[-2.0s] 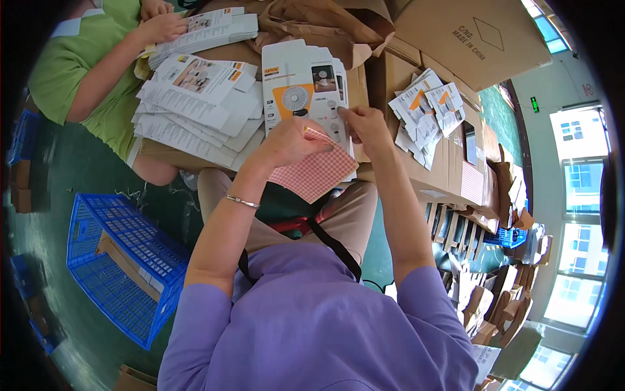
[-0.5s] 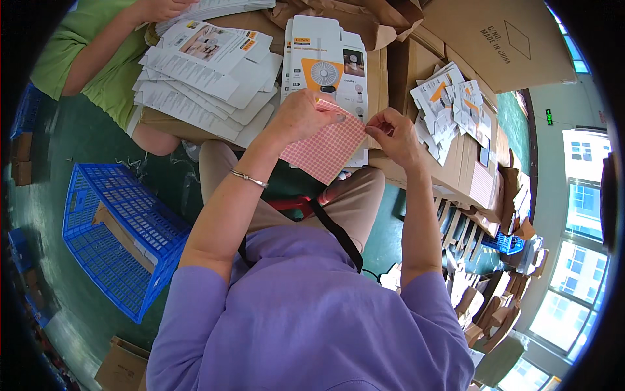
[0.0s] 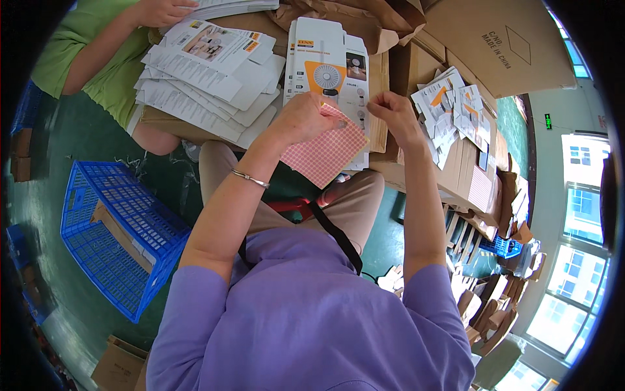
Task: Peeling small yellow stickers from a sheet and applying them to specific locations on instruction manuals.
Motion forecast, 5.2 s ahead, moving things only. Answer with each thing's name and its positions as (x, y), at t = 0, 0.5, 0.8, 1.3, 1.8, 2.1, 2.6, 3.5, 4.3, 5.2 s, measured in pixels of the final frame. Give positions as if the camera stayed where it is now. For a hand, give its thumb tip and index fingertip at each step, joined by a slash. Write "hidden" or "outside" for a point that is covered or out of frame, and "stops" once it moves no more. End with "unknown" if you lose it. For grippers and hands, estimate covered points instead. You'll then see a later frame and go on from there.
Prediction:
flat white fan carton: (327, 80) (327, 80) (327, 80) (327, 80) (415, 78) (420, 102) stops
right hand: (369, 108)/(371, 109) (358, 104)/(360, 104) (356, 105)/(360, 103) (369, 96)/(371, 106) (442, 96)/(438, 103) (401, 121)/(405, 114) (365, 134)/(370, 128) (366, 109)/(368, 109) (350, 108)/(354, 107) (358, 94)/(363, 105)

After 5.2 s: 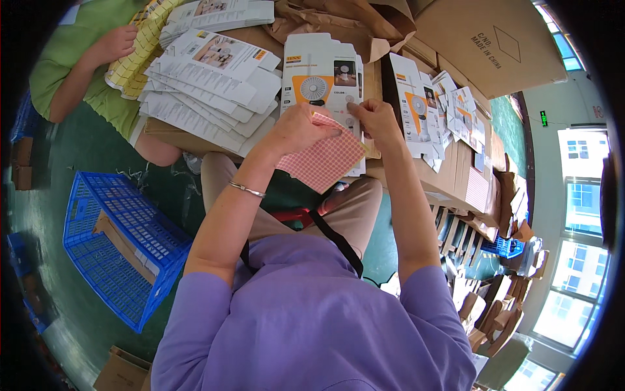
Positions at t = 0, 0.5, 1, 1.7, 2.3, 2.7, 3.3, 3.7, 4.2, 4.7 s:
flat white fan carton: (321, 93) (440, 104) (434, 95) (434, 95) (434, 95) (434, 95) (434, 95) (434, 95) hidden hidden
flat white fan carton: hidden (328, 97) (328, 97) (328, 97) (328, 97) (328, 97) (329, 97) (361, 92) (439, 107) (439, 107)
right hand: (351, 103)/(356, 113) (429, 122)/(430, 125) (355, 142)/(358, 135) (354, 140)/(358, 135) (354, 120)/(357, 119) (353, 122)/(356, 121) (360, 115)/(362, 121) (397, 101)/(399, 108) (379, 128)/(380, 121) (351, 140)/(355, 135)

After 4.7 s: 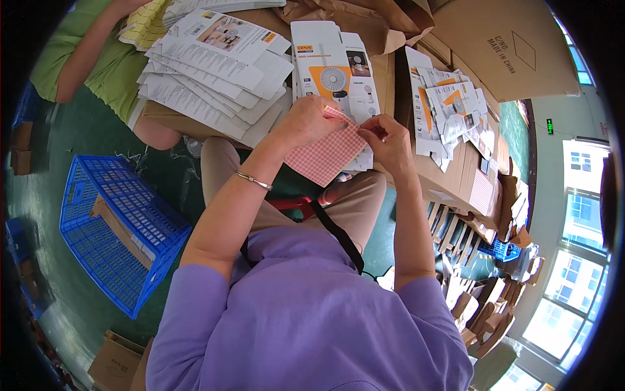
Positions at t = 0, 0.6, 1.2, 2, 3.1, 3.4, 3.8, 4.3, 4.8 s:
flat white fan carton: (335, 83) (335, 83) (335, 83) (335, 83) (336, 83) (359, 80) (456, 107) stops
right hand: (361, 133)/(365, 128) (370, 129)/(372, 126) (361, 133)/(365, 128) (371, 102)/(372, 102) (376, 100)/(381, 110) (399, 94)/(400, 102) (449, 118)/(456, 123) (355, 127)/(359, 121) (356, 126)/(360, 122)

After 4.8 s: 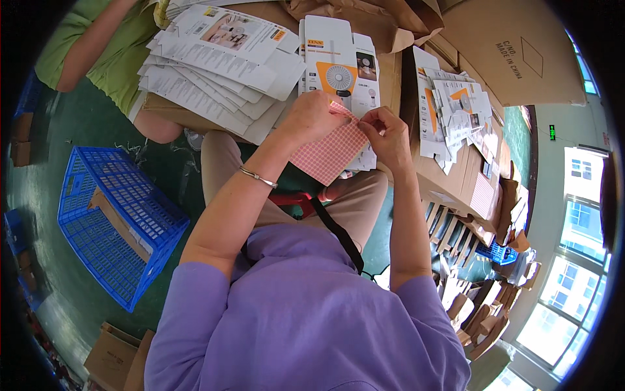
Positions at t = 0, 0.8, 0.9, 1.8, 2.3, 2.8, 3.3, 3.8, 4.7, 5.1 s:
flat white fan carton: (341, 80) (341, 80) (341, 80) (341, 80) (341, 80) (341, 80) (341, 80) (341, 80) (341, 81) (416, 76)
right hand: (361, 125)/(366, 121) (362, 124)/(367, 122) (362, 124)/(367, 122) (362, 125)/(367, 123) (363, 124)/(366, 123) (362, 124)/(367, 123) (364, 124)/(368, 123) (372, 105)/(373, 104) (373, 102)/(376, 105) (445, 99)/(440, 100)

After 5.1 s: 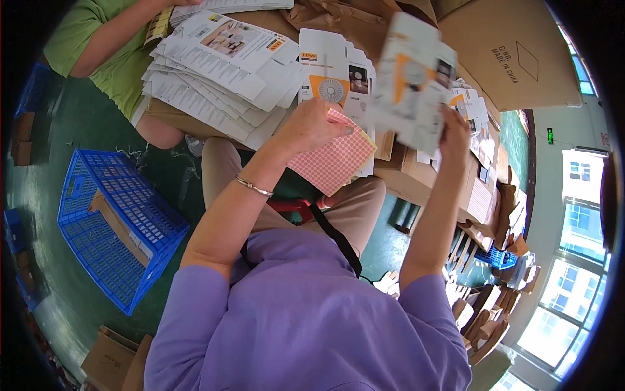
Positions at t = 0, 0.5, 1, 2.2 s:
flat white fan carton: (412, 83) (467, 106) stops
right hand: (441, 105)/(437, 107) (363, 133)/(367, 128) (358, 131)/(364, 129) (365, 114)/(367, 114)

